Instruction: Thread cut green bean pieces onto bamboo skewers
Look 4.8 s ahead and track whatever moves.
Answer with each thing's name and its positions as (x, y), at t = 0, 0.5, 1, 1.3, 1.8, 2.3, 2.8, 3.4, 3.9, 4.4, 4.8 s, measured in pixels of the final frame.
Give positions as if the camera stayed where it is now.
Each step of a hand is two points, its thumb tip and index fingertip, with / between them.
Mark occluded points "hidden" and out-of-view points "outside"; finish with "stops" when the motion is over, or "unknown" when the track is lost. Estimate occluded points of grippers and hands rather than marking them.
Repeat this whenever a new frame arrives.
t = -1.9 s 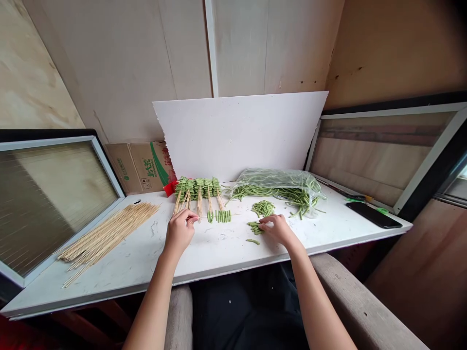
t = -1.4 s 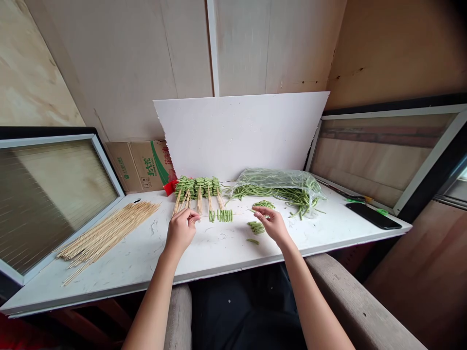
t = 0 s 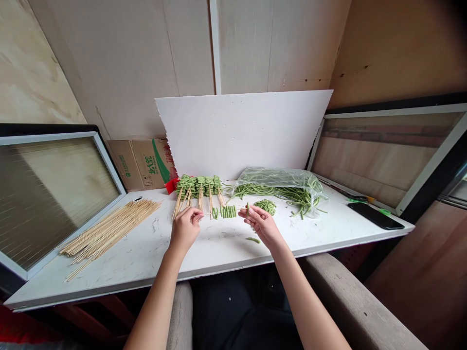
bamboo skewer with green bean pieces: (223, 212) (223, 214) (222, 215) (222, 216) (223, 215) (224, 213) (223, 214) (224, 216) (227, 212) (231, 212) (233, 213)
left hand: (199, 214)/(201, 217) (197, 215)/(200, 218) (196, 216)/(200, 219) (196, 216)/(200, 220) (196, 216)/(202, 218) (194, 219)/(204, 218) (194, 219)/(203, 218) (194, 225)/(204, 222) (200, 218)/(207, 218) (210, 218)/(209, 221) (209, 217)/(210, 222)

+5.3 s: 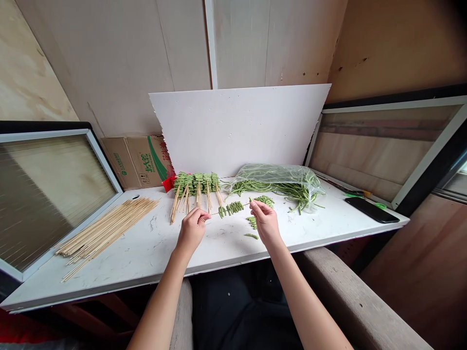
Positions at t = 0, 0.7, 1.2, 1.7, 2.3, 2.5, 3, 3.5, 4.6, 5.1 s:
bamboo skewer with green bean pieces: (230, 209) (224, 210) (224, 208) (224, 207) (221, 210) (222, 215) (225, 219) stops
cut green bean piece: (250, 201) (242, 204) (237, 205) hidden hidden hidden hidden hidden hidden hidden
cut green bean piece: hidden hidden hidden hidden (248, 235) (247, 216) stops
left hand: (205, 215)/(208, 220) (194, 222)/(204, 221) (194, 218)/(203, 217) (194, 219)/(202, 219) (193, 221)/(201, 222) (197, 225)/(203, 228) (201, 230)/(207, 233) stops
right hand: (251, 203)/(249, 202) (242, 207)/(242, 208) (237, 209)/(237, 208) (245, 204)/(240, 207) (249, 232)/(250, 234) (248, 218)/(247, 219) (251, 217)/(246, 217) (249, 218)/(246, 217) (249, 218)/(246, 219) (249, 219)/(247, 213)

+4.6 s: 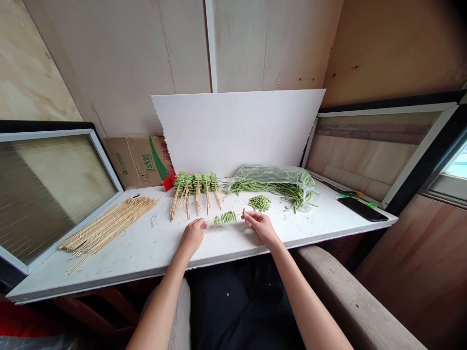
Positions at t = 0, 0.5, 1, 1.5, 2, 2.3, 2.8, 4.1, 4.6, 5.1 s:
right hand: (245, 215)/(242, 216) (245, 216)/(244, 211) (245, 215)/(243, 213) (244, 217)/(244, 215) (243, 219)/(243, 218) (244, 217)/(242, 217) (247, 215)/(245, 219) (239, 223)/(242, 222) (255, 217)/(254, 215) (252, 217)/(249, 217)

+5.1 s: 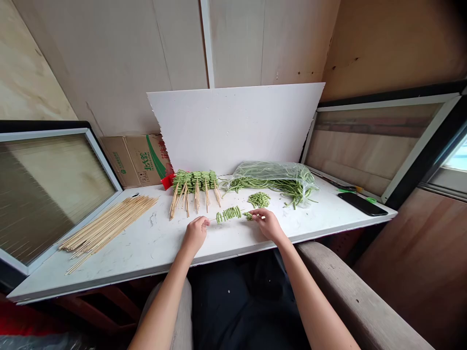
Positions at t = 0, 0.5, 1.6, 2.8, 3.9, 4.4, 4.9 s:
right hand: (252, 215)/(249, 215) (250, 211)/(248, 214) (249, 213)/(246, 212) (249, 213)/(246, 212) (248, 214)/(246, 215) (246, 217)/(245, 219) (258, 208)/(254, 207)

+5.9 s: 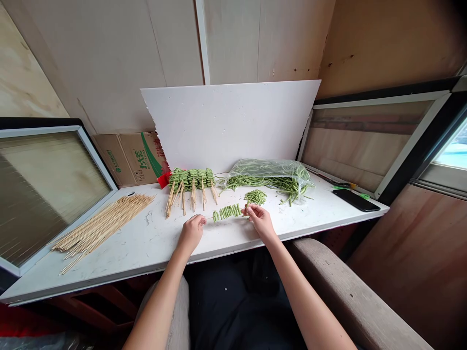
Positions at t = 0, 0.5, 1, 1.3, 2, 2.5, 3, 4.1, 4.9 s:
right hand: (247, 207)/(245, 207) (246, 209)/(241, 209) (246, 209)/(242, 209) (245, 210)/(242, 209) (244, 212)/(242, 214) (244, 210)/(241, 211) (244, 212)/(244, 216) (240, 215)/(240, 217) (235, 218)/(249, 224)

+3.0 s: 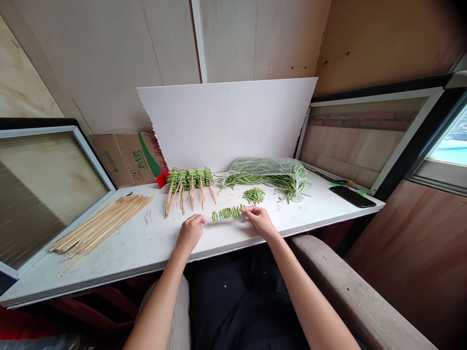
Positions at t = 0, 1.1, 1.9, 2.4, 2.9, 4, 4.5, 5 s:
bamboo skewer with green bean pieces: (225, 214) (226, 211) (228, 213) (228, 214) (236, 205) (177, 179) (177, 175) (176, 174)
left hand: (197, 223)/(205, 224) (198, 222)/(205, 224) (200, 222)/(207, 224) (202, 221)/(207, 224) (205, 217)/(208, 221) (171, 209)/(171, 210) (169, 186)/(171, 190) (176, 187)/(177, 190)
right hand: (243, 210)/(243, 214) (239, 213)/(238, 215) (234, 217)/(248, 222) (234, 216)/(249, 220) (243, 207)/(244, 210) (251, 201)/(248, 199) (248, 202)/(244, 205) (243, 204)/(241, 208)

